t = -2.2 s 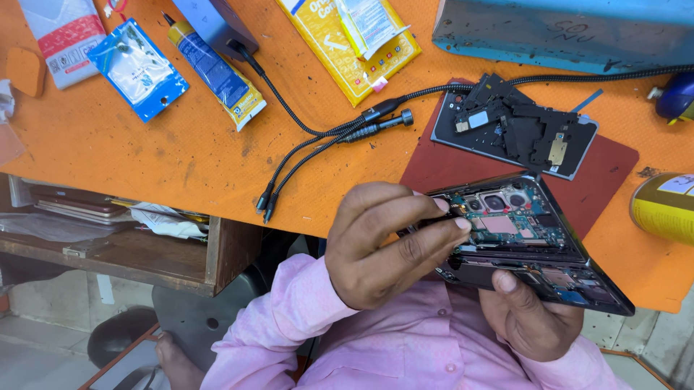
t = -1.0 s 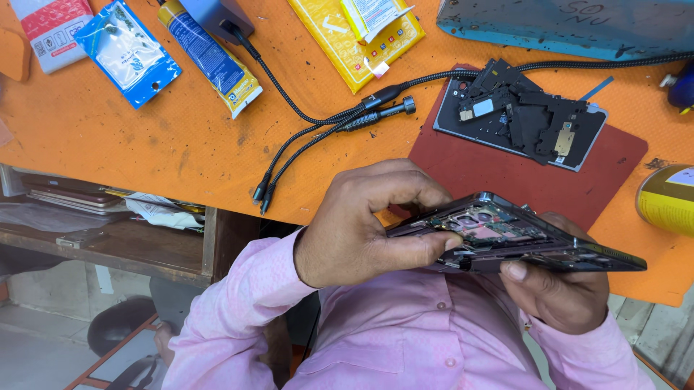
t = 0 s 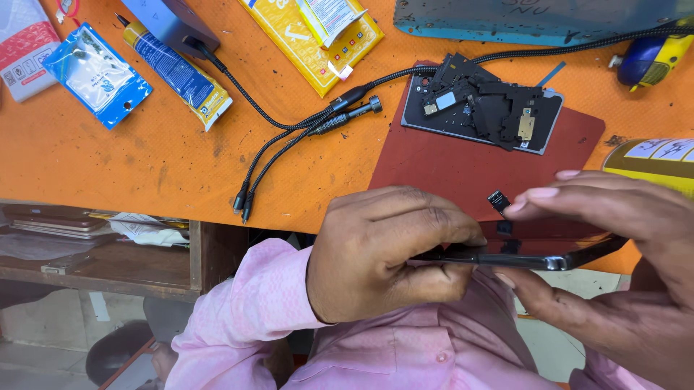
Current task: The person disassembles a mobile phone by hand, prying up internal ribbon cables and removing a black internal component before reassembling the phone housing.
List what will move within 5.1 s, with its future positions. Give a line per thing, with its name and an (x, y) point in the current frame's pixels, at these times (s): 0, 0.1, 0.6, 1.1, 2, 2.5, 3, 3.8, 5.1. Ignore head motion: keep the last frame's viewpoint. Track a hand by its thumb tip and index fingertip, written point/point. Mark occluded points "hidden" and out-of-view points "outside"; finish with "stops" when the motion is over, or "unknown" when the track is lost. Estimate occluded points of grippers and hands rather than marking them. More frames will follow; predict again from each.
opened foldable phone with exposed circuitry: (518, 251) (518, 255) (516, 257) (502, 207) (511, 216) (515, 226) (513, 237) (517, 239) (513, 220)
left hand: (461, 270)/(466, 241) (464, 267)/(474, 237) (468, 269)/(478, 234) (456, 231)/(460, 204) (478, 251)/(474, 214) (477, 257)/(477, 220) (478, 264)/(488, 225) (481, 260)/(489, 229) (481, 252)/(492, 208)
right hand: (508, 277)/(549, 188) (498, 281)/(521, 193) (508, 271)/(504, 211) (495, 232)/(507, 186) (518, 239)/(533, 209) (528, 247)/(525, 210) (526, 254)/(526, 216) (531, 263)/(529, 222) (521, 249)/(525, 210)

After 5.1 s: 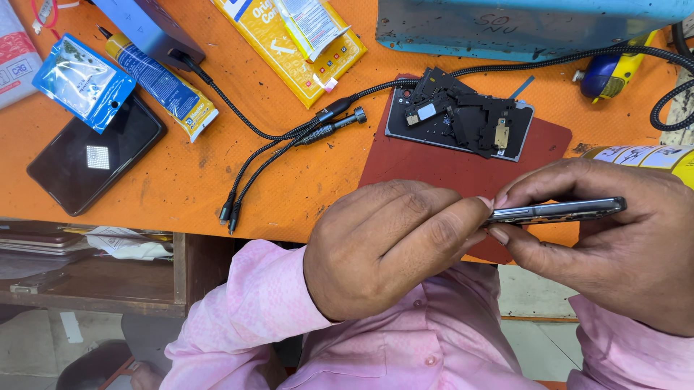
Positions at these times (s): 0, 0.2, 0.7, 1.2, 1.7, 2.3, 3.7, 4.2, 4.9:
opened foldable phone with exposed circuitry: (501, 216) (501, 215) (498, 220) (498, 221) (503, 231) (499, 227) (487, 205) (488, 206) (486, 211)
left hand: (475, 244)/(487, 202) (471, 248)/(486, 204) (474, 246)/(484, 208) (473, 249)/(486, 210) (461, 261)/(486, 221) (464, 252)/(486, 218) (447, 240)/(460, 231) (438, 264)/(452, 265) (450, 252)/(456, 259)

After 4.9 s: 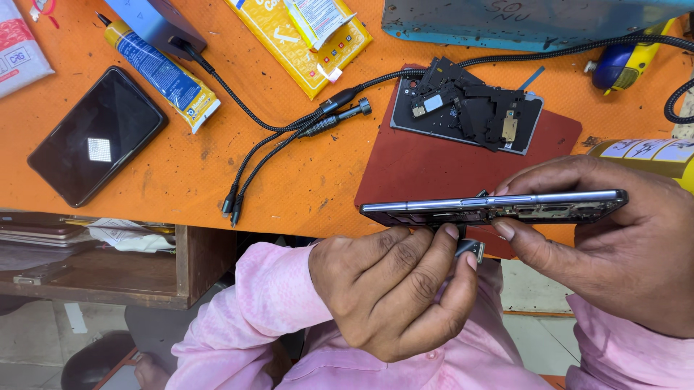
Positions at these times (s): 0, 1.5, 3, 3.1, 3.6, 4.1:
opened foldable phone with exposed circuitry: (492, 207) (490, 210) (488, 221) (484, 219) stops
left hand: (455, 248)/(462, 255) (457, 267)/(480, 233) (458, 269)/(473, 239) (461, 269)/(471, 238) (461, 253)/(471, 230) (452, 257)/(473, 228)
right hand: (508, 233)/(511, 200) (491, 234)/(506, 200) (497, 243)/(510, 207) (495, 246)/(502, 206) (490, 235)/(498, 206) (484, 234)/(502, 206)

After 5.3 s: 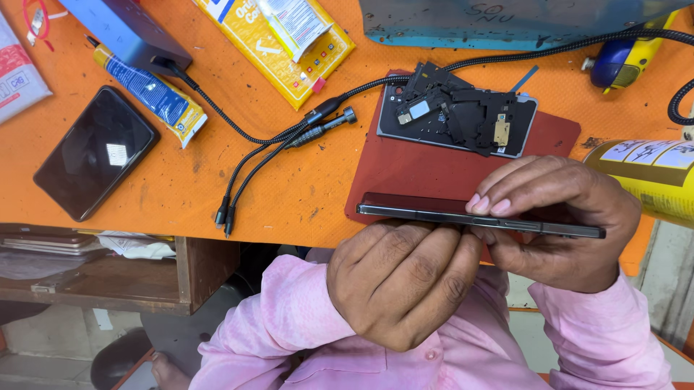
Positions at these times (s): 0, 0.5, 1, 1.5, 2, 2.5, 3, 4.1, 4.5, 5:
left hand: (448, 258)/(471, 234) (453, 255)/(477, 225) (455, 253)/(478, 231) (455, 254)/(472, 235) (458, 254)/(478, 233) (458, 257)/(477, 233) (457, 250)/(474, 227) stops
right hand: (482, 233)/(510, 201) (484, 235)/(508, 201) (484, 238)/(508, 200) (485, 237)/(508, 202) (498, 241)/(508, 202) (496, 241)/(503, 204) (471, 228)/(500, 200) (477, 230)/(496, 200) (478, 229)/(497, 199) (487, 235)/(497, 201)

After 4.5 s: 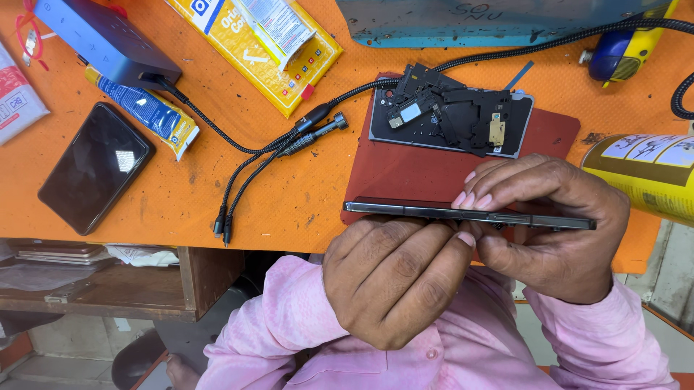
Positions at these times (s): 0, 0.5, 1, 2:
right hand: (472, 234)/(492, 202) (481, 241)/(492, 204) (483, 243)/(491, 204) (474, 226)/(487, 203)

